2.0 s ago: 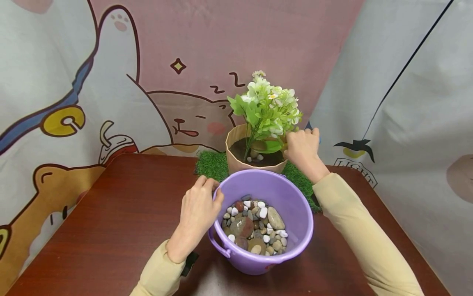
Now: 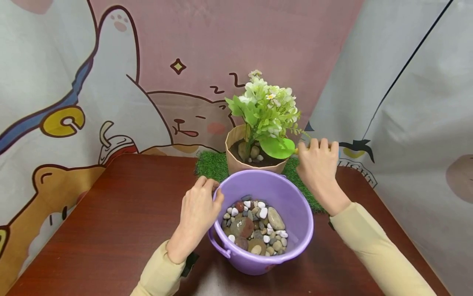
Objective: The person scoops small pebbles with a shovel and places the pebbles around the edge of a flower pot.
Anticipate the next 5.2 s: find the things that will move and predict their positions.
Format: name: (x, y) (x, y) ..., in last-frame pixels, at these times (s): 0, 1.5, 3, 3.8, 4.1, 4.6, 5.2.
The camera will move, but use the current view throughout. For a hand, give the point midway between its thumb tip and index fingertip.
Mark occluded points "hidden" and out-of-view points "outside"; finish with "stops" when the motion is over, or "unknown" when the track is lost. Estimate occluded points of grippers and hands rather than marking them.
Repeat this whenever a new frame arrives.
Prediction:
green toy shovel with yellow handle: (287, 149) (275, 210) (255, 210) (264, 205) (271, 191) (285, 172) (275, 155)
large grey and red stone: (241, 227) (241, 227) (232, 216) (238, 212) (247, 193) (260, 168) (252, 152)
right hand: (314, 154) (296, 197) (276, 199) (283, 195) (296, 184) (309, 170) (297, 153)

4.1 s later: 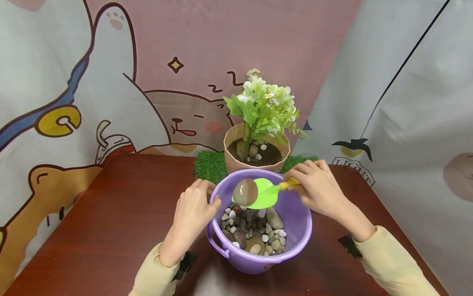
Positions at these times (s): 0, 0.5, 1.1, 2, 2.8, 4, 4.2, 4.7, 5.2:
green toy shovel with yellow handle: (270, 191) (283, 172) (274, 155) (265, 155) (278, 152) (268, 214) (267, 214) (264, 218) (260, 222)
large grey and red stone: (245, 192) (259, 168) (250, 152) (241, 158) stops
dark purplish-brown stone: (239, 238) (239, 238) (239, 238) (239, 238) (239, 238) (239, 238) (239, 238) (239, 238) (234, 226)
right hand: (294, 184) (308, 169) (295, 153) (282, 156) (305, 153) (288, 200) (286, 200) (282, 204) (281, 206)

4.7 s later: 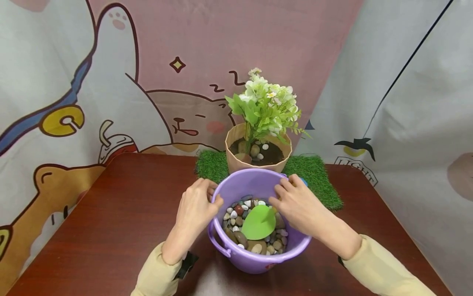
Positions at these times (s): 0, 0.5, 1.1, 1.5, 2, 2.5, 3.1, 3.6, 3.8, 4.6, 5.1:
green toy shovel with yellow handle: (266, 218) (262, 222) (259, 215) (254, 213) (255, 212) (264, 205) (279, 178) (288, 160) (288, 156) (282, 147) (285, 152)
dark purplish-brown stone: (240, 238) (235, 226) (232, 223) (228, 223) (228, 222) (237, 214) (250, 177) (261, 153) (262, 151) hidden hidden
right hand: (284, 204) (283, 206) (279, 200) (276, 202) (276, 201) (285, 196) (303, 174) (312, 159) (312, 154) (308, 140) (311, 146)

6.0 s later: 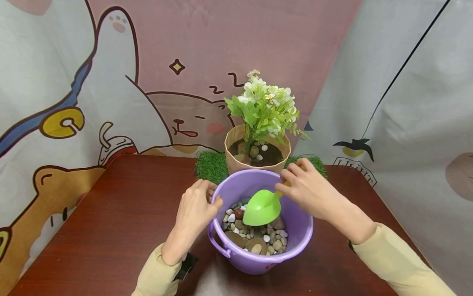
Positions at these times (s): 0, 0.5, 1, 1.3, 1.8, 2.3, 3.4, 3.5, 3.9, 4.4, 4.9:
green toy shovel with yellow handle: (270, 202) (259, 216) (256, 222) (254, 222) (252, 217) (256, 211) (295, 163) (296, 162) (298, 156) (304, 150) (305, 149)
olive-brown oblong stone: (236, 239) (236, 239) (233, 238) (232, 237) (231, 234) (230, 227) (266, 160) (266, 159) (269, 155) (275, 150) hidden
right hand: (290, 188) (275, 201) (273, 204) (273, 203) (270, 200) (273, 199) (317, 159) (318, 158) (321, 154) (326, 148) (332, 145)

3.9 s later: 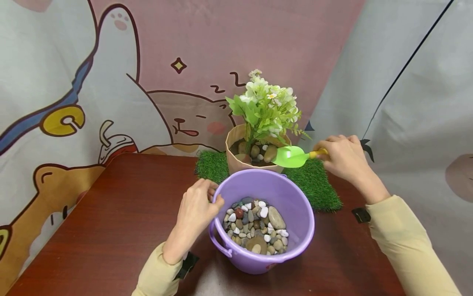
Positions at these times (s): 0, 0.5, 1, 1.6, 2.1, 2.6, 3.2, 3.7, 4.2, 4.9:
green toy shovel with yellow handle: (299, 156) (305, 150) (307, 149) (297, 168) (281, 200) (276, 215) (268, 224) (264, 227) (259, 222) (266, 202)
flat round brown stone: (256, 245) (256, 245) (256, 245) (256, 245) (256, 245) (256, 245) (254, 246) (253, 243) (242, 238) (245, 212)
right hand: (322, 154) (328, 148) (333, 145) (330, 160) (302, 187) (290, 200) (286, 203) (276, 210) (274, 206) (285, 191)

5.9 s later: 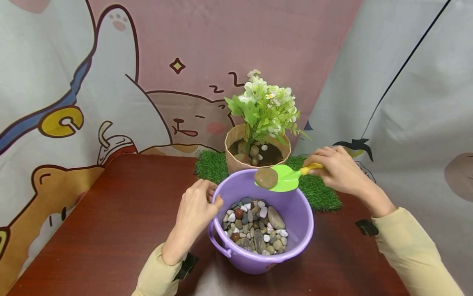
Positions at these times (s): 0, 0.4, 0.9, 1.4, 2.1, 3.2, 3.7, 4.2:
green toy shovel with yellow handle: (290, 176) (301, 165) (306, 154) (308, 149) (307, 161) (273, 208) (271, 212) (270, 219)
flat round brown stone: (266, 178) (275, 162) (280, 153) (278, 151) (265, 158) stops
right hand: (312, 170) (323, 160) (328, 153) (336, 145) (339, 154) (297, 198) (295, 205) (294, 212)

